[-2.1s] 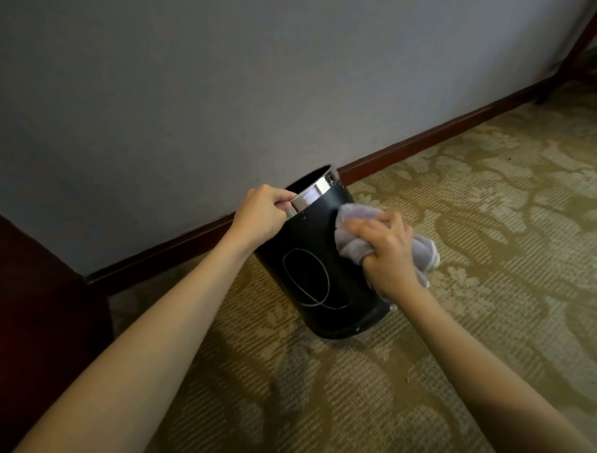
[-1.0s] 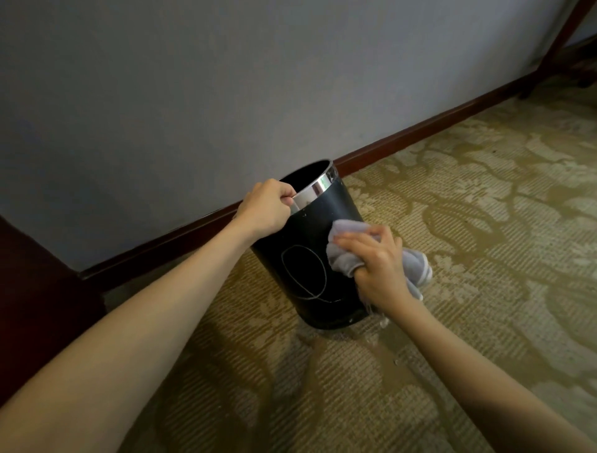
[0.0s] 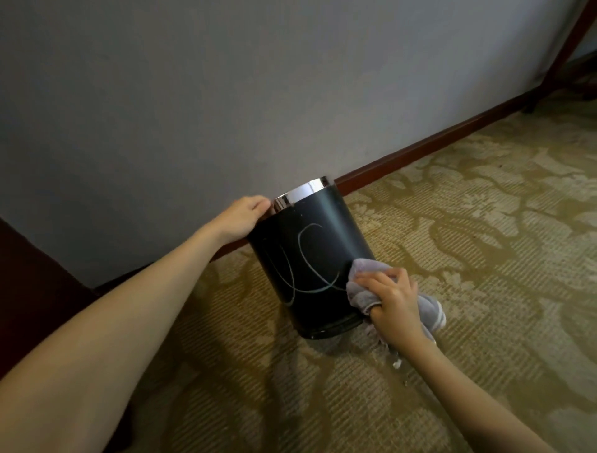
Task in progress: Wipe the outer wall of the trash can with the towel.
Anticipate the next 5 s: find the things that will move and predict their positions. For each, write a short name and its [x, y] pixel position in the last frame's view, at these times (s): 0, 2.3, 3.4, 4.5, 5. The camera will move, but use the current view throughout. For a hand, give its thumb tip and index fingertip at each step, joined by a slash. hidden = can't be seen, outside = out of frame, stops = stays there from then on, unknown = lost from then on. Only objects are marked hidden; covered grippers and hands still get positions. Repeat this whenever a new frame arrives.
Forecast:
black trash can with chrome rim: [312, 260] [328, 263] [334, 262] [290, 271] [301, 277]
lilac-grey towel: [387, 301] [378, 241] [405, 285] [372, 307] [382, 321]
left hand: [269, 201]/[271, 219] [294, 215]/[290, 222] [310, 213]/[307, 228] [251, 205]/[256, 221] [252, 218]/[261, 232]
right hand: [371, 302]/[354, 283] [356, 260]/[340, 247] [400, 277]/[382, 254] [365, 307]/[350, 285] [368, 336]/[360, 297]

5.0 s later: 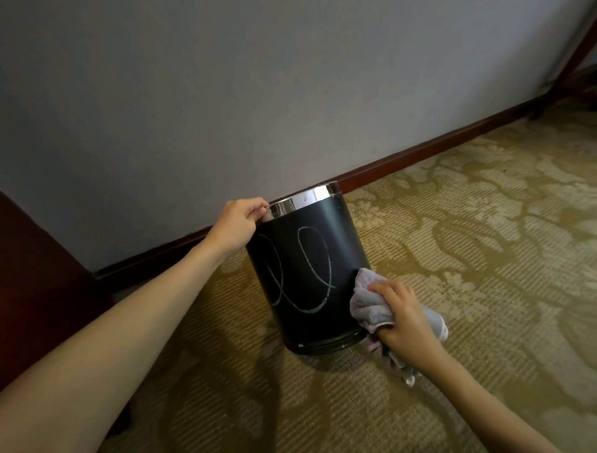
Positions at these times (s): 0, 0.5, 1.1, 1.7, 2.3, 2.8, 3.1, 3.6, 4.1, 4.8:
black trash can with chrome rim: [310, 269] [333, 277] [323, 273] [324, 273] [328, 275] [324, 268] [331, 273] [322, 264] [324, 266] [300, 275]
lilac-grey towel: [388, 316] [382, 245] [384, 311] [376, 296] [377, 296] [372, 318] [361, 238] [376, 282] [398, 326] [381, 327]
left hand: [262, 207]/[272, 221] [295, 213]/[312, 220] [287, 206]/[300, 219] [291, 208]/[304, 221] [301, 212]/[314, 224] [287, 208]/[296, 220] [291, 209]/[300, 220] [288, 203]/[299, 215] [288, 209]/[295, 222] [271, 205]/[276, 210]
right hand: [374, 331]/[367, 292] [366, 223]/[365, 205] [384, 296]/[373, 266] [364, 295]/[360, 268] [367, 310]/[369, 266] [364, 341]/[341, 314] [360, 248]/[341, 219] [372, 291]/[347, 268] [393, 330]/[369, 301] [377, 330]/[352, 305]

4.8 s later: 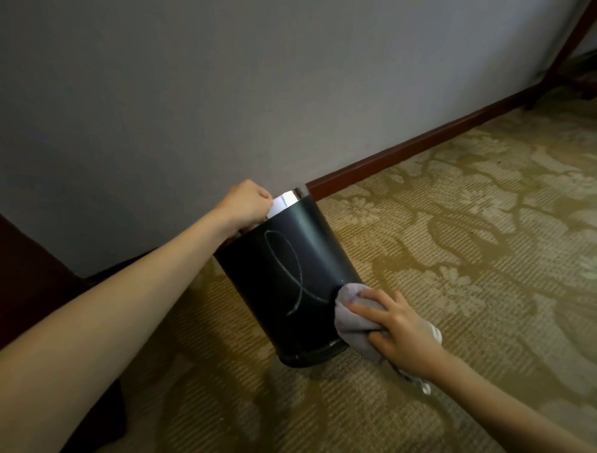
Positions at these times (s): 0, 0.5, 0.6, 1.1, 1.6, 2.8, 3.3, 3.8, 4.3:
black trash can with chrome rim: [291, 276] [295, 280] [293, 279] [296, 282] [306, 282] [279, 276] [287, 280] stops
lilac-grey towel: [375, 327] [360, 292] [379, 317] [340, 270] [325, 252] [342, 272] [336, 280] [315, 281] [312, 259]
left hand: [259, 207]/[264, 212] [285, 209]/[283, 220] [282, 207]/[278, 215] [284, 209]/[276, 219] [297, 205]/[286, 211] [259, 203]/[251, 217] [275, 205]/[267, 216] [268, 205]/[258, 206] [263, 202]/[251, 209]
right hand: [371, 330]/[345, 306] [355, 293]/[337, 261] [374, 316]/[350, 287] [336, 279]/[311, 254] [318, 259]/[293, 235] [342, 259]/[331, 245] [334, 264]/[324, 249] [294, 298]/[280, 273] [298, 254]/[285, 227]

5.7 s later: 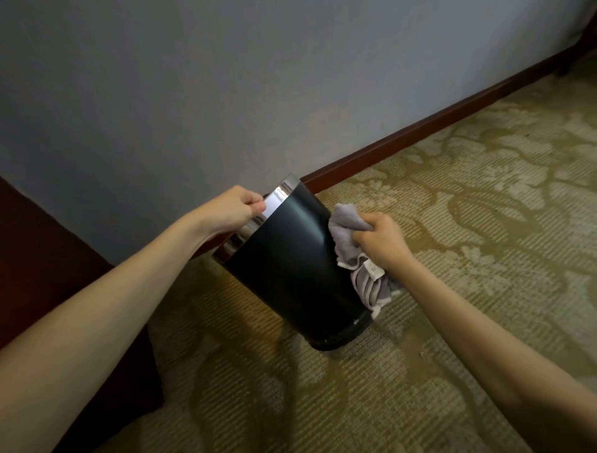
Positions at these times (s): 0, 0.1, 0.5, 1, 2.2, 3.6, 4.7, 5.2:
black trash can with chrome rim: [295, 263] [290, 267] [279, 281] [300, 294] [297, 285] [298, 301] [294, 275] [292, 278]
lilac-grey towel: [361, 257] [344, 264] [336, 255] [346, 247] [377, 273] [351, 237] [353, 262] [358, 260]
left hand: [265, 204]/[255, 220] [259, 214]/[257, 229] [211, 248]/[219, 262] [221, 266]/[237, 245] [228, 236]/[239, 230] [209, 262]/[231, 258] [241, 218]/[243, 233] [230, 227]/[235, 241]
right hand: [357, 240]/[350, 234] [339, 246]/[327, 226] [327, 231]/[312, 220] [337, 227]/[335, 230] [368, 255]/[365, 260] [340, 219]/[338, 219] [344, 258]/[327, 237] [350, 250]/[333, 230]

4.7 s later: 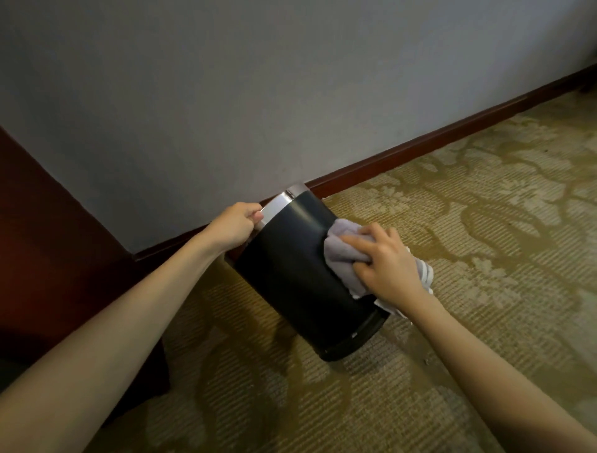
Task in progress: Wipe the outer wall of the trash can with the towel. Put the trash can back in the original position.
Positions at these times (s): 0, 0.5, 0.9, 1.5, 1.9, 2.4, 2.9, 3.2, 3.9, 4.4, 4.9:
black trash can with chrome rim: [306, 273] [304, 275] [322, 255] [307, 218] [284, 246] [271, 259] [277, 256] [264, 256] [228, 256] [216, 261] [234, 248]
lilac-grey towel: [366, 263] [370, 262] [424, 242] [430, 243] [401, 289] [372, 314] [394, 321] [380, 319] [303, 315] [295, 283] [295, 324]
left hand: [258, 213]/[259, 228] [247, 221]/[251, 236] [277, 190]/[283, 197] [287, 191]/[295, 194] [231, 243]/[245, 252] [211, 263]/[229, 265] [308, 249]/[306, 248] [263, 236]/[267, 240] [175, 221]/[184, 225] [164, 233]/[171, 239] [197, 205]/[199, 215]
right hand: [357, 259]/[341, 237] [363, 252]/[348, 231] [421, 227]/[423, 223] [429, 218]/[422, 206] [398, 258]/[391, 234] [370, 297]/[355, 279] [392, 302]/[378, 282] [372, 302]/[358, 284] [292, 301]/[272, 287] [292, 264]/[294, 268] [284, 304]/[280, 298]

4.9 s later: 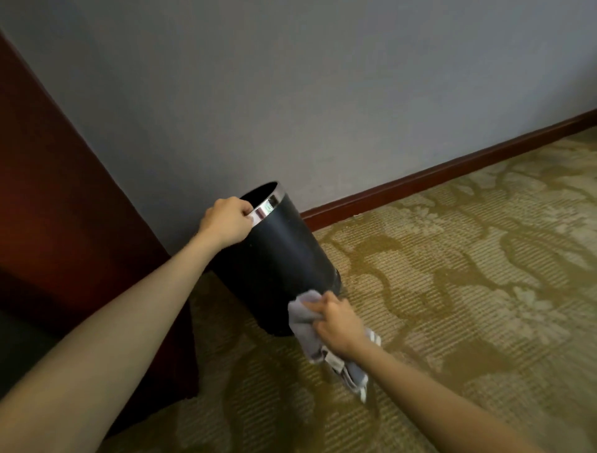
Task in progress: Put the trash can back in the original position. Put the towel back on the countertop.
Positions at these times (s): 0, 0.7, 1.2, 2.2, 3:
black trash can with chrome rim: [275, 260] [313, 256] [325, 206] hidden hidden
lilac-grey towel: [328, 340] [438, 315] [489, 203] hidden hidden
left hand: [245, 217]/[246, 226] [359, 234]/[357, 238] [388, 121]/[399, 131] unknown
right hand: [319, 319]/[314, 312] [441, 293]/[444, 298] [494, 188]/[484, 164] unknown

